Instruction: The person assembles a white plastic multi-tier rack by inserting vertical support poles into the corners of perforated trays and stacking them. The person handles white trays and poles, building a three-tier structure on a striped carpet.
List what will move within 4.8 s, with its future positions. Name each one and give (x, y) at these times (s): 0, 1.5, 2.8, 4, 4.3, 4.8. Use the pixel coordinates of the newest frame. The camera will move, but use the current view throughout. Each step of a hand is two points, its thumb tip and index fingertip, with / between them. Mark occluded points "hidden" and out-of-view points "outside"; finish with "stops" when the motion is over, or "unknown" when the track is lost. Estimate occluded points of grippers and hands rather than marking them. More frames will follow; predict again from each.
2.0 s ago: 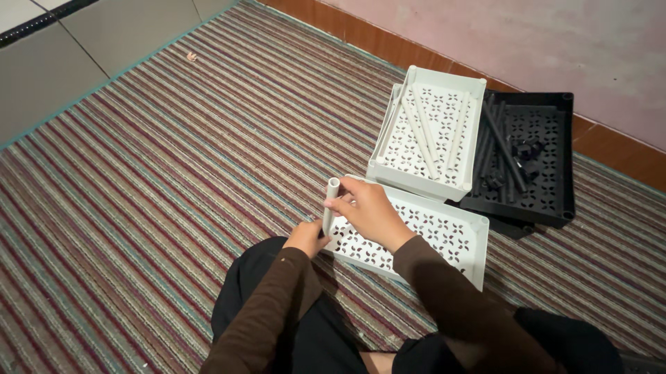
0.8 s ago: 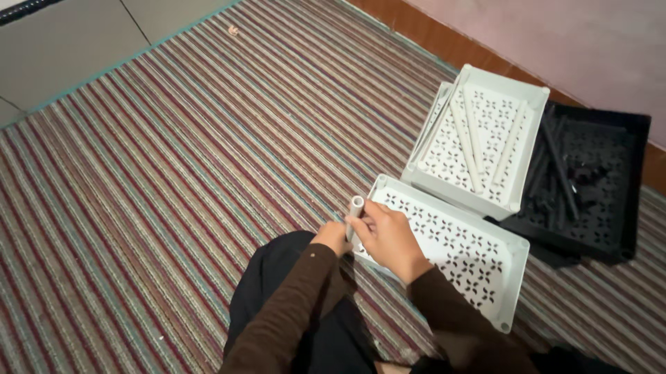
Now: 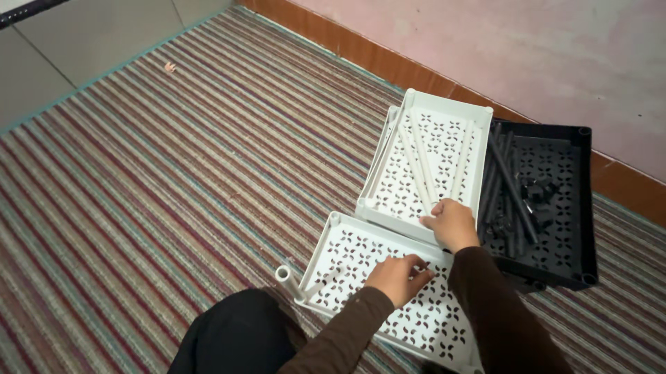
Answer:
white perforated tray: (390, 291) (412, 312) (408, 311) (378, 281) (371, 286) (367, 289)
white plastic pole: (415, 172) (583, 315) outside outside outside outside
left hand: (432, 275)/(421, 269) (515, 304)/(509, 277) outside (387, 336)/(389, 335) (379, 339)/(382, 336) (379, 345)/(382, 344)
right hand: (423, 220)/(436, 214) (581, 293)/(594, 253) outside outside (537, 326)/(520, 319) (524, 283)/(523, 271)

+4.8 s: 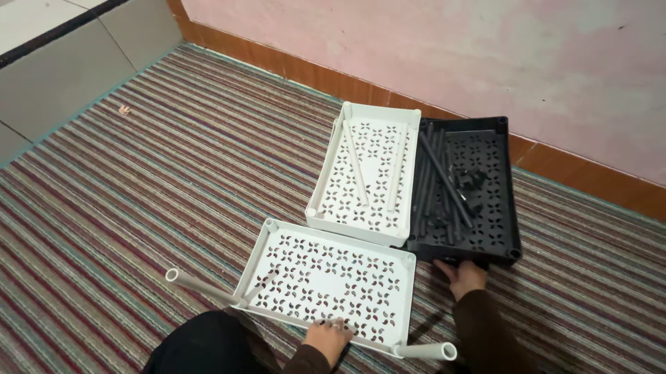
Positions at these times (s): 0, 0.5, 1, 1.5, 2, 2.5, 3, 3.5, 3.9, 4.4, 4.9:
white perforated tray: (327, 287) (326, 289) (323, 284) (319, 286) (305, 286) (317, 289) (316, 289) (315, 288) (311, 286) (340, 278) (336, 266)
black tray stack with black poles: (464, 189) (490, 207) (533, 223) (545, 226) stops
white perforated tray: (367, 172) (367, 172) (367, 172) (367, 172) (377, 178) (373, 179) (368, 180) (350, 165) (299, 134) (270, 138) (270, 138)
white perforated tray: hidden hidden hidden hidden hidden (330, 172) (362, 180) (394, 188) (335, 159) (318, 155) (318, 155)
left hand: (343, 338)/(346, 337) (341, 344)/(350, 336) (337, 336)/(349, 329) (337, 338)/(349, 332) (318, 342)/(327, 336) (329, 347)/(331, 344) (335, 343)/(337, 341) (342, 335)/(339, 334) (340, 321)/(339, 318) (364, 321)/(365, 317) (365, 315)/(367, 310)
right hand: (464, 257)/(463, 247) (488, 276)/(491, 261) (496, 294)/(508, 306) (507, 292)/(503, 293) (421, 212)/(404, 214) (414, 217)/(398, 219) (404, 218)/(394, 219) (387, 205)/(380, 206) (329, 186)/(325, 188) (348, 179)/(359, 179) (408, 262)/(407, 252)

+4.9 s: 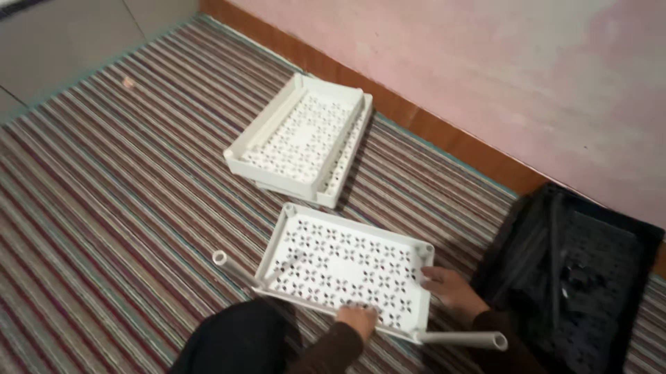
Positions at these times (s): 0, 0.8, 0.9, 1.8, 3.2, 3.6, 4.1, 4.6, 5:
white perforated tray: (347, 273) (364, 285) stops
white plastic pole: hidden hidden hidden (428, 191) (490, 204) (522, 222) (502, 247) (502, 247) (487, 246)
white perforated tray: (298, 135) (303, 138) (300, 136) (427, 222) (204, 218) (202, 235) (192, 243) (187, 251) (193, 248)
left hand: (369, 328)/(371, 322) (309, 178)/(312, 186) (309, 179)/(309, 185) (327, 267)/(334, 244) (170, 296)/(176, 289) (180, 312)/(185, 306) (180, 321)/(185, 317) (190, 319)/(200, 318) (201, 311)/(184, 324)
right hand: (422, 280)/(420, 269) (485, 255)/(478, 247) (491, 246)/(481, 239) (417, 196)/(410, 173) (476, 178)/(484, 175) (510, 198)/(520, 194) (490, 231)/(497, 227) (493, 231)/(500, 228) (479, 238)/(487, 233)

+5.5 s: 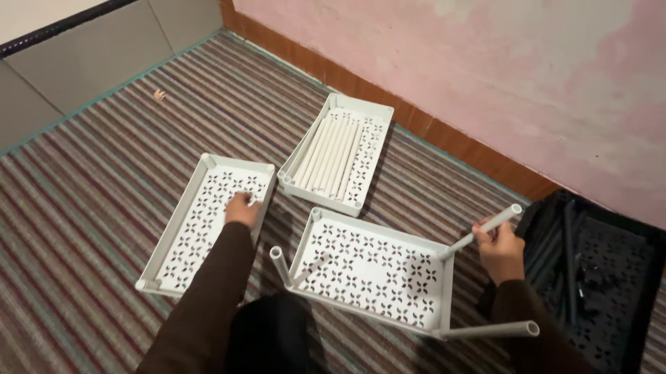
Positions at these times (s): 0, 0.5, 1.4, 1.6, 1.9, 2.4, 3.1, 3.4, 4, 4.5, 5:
white perforated tray: (371, 272) (371, 272) (371, 272) (371, 272) (371, 272) (375, 287) (383, 280) (382, 277) (369, 278) stops
white plastic pole: hidden hidden (343, 159) (348, 153) (329, 137) (355, 186) (334, 195) (319, 194) (322, 189) (319, 196) (316, 197)
left hand: (262, 199)/(250, 192) (348, 198)/(330, 185) (346, 192)/(334, 194) (341, 193)/(331, 197) (328, 212)/(322, 213) (327, 229)/(324, 214) (306, 268)/(305, 263) (303, 261)/(303, 256) (321, 211)/(320, 201) (316, 221)/(316, 208) (287, 213)/(285, 215)
right hand: (476, 228)/(483, 223) (478, 223)/(487, 222) (478, 227)/(486, 223) (471, 232)/(481, 224) (514, 195)/(521, 177) (337, 184)/(342, 182) (330, 194)/(334, 193) (315, 199)/(321, 196) (314, 197)/(319, 194) (360, 210)/(375, 219) (358, 205)/(358, 217)

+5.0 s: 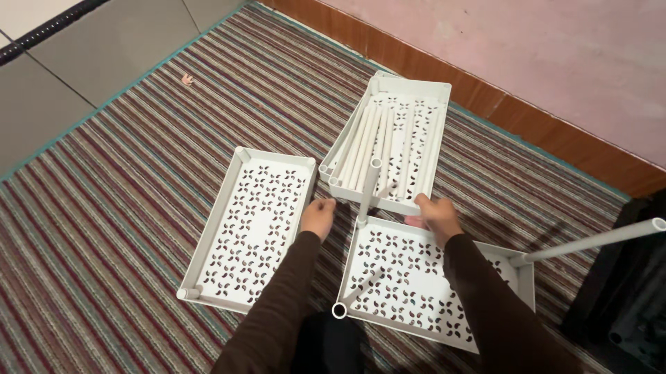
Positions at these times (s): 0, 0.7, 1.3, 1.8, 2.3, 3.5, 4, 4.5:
white perforated tray: (390, 143) (396, 141) (412, 100) (413, 102) (346, 103) (303, 58) (396, 71) (495, 189)
bundle of white poles: (370, 145) (370, 145) (402, 115) (429, 123) (480, 117) (394, 142) hidden hidden
left hand: (334, 203)/(332, 205) (333, 184)/(331, 189) (362, 170)/(366, 165) (365, 174)/(367, 164) (305, 165)/(309, 159) (237, 158)/(256, 144) (259, 153)/(288, 142) (334, 166)/(350, 167)
right hand: (417, 197)/(416, 210) (426, 197)/(422, 206) (387, 150)/(442, 120) (398, 159)/(456, 127) (436, 148)/(457, 132) (476, 146)/(469, 136) (622, 155)/(601, 134) outside

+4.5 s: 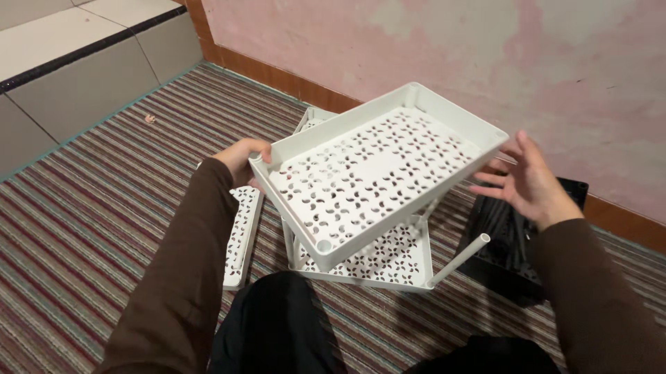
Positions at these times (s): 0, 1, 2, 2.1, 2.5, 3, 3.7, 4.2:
white perforated tray: (377, 169) (389, 189) (390, 179) (392, 180) (394, 182) (396, 184) (389, 188) (393, 196)
left hand: (268, 157)/(281, 162) (294, 153)/(301, 152) (299, 170)/(306, 171) (300, 167)/(307, 169) (305, 161)/(313, 167) (300, 184)/(310, 189) (297, 192)/(283, 182) (305, 132)/(304, 143)
right hand: (522, 133)/(492, 146) (503, 213)/(489, 216) (500, 210)/(487, 216) (502, 211)/(490, 217) (503, 214)/(490, 220) (504, 213)/(490, 216) (492, 214)/(483, 217) (499, 153)/(479, 163)

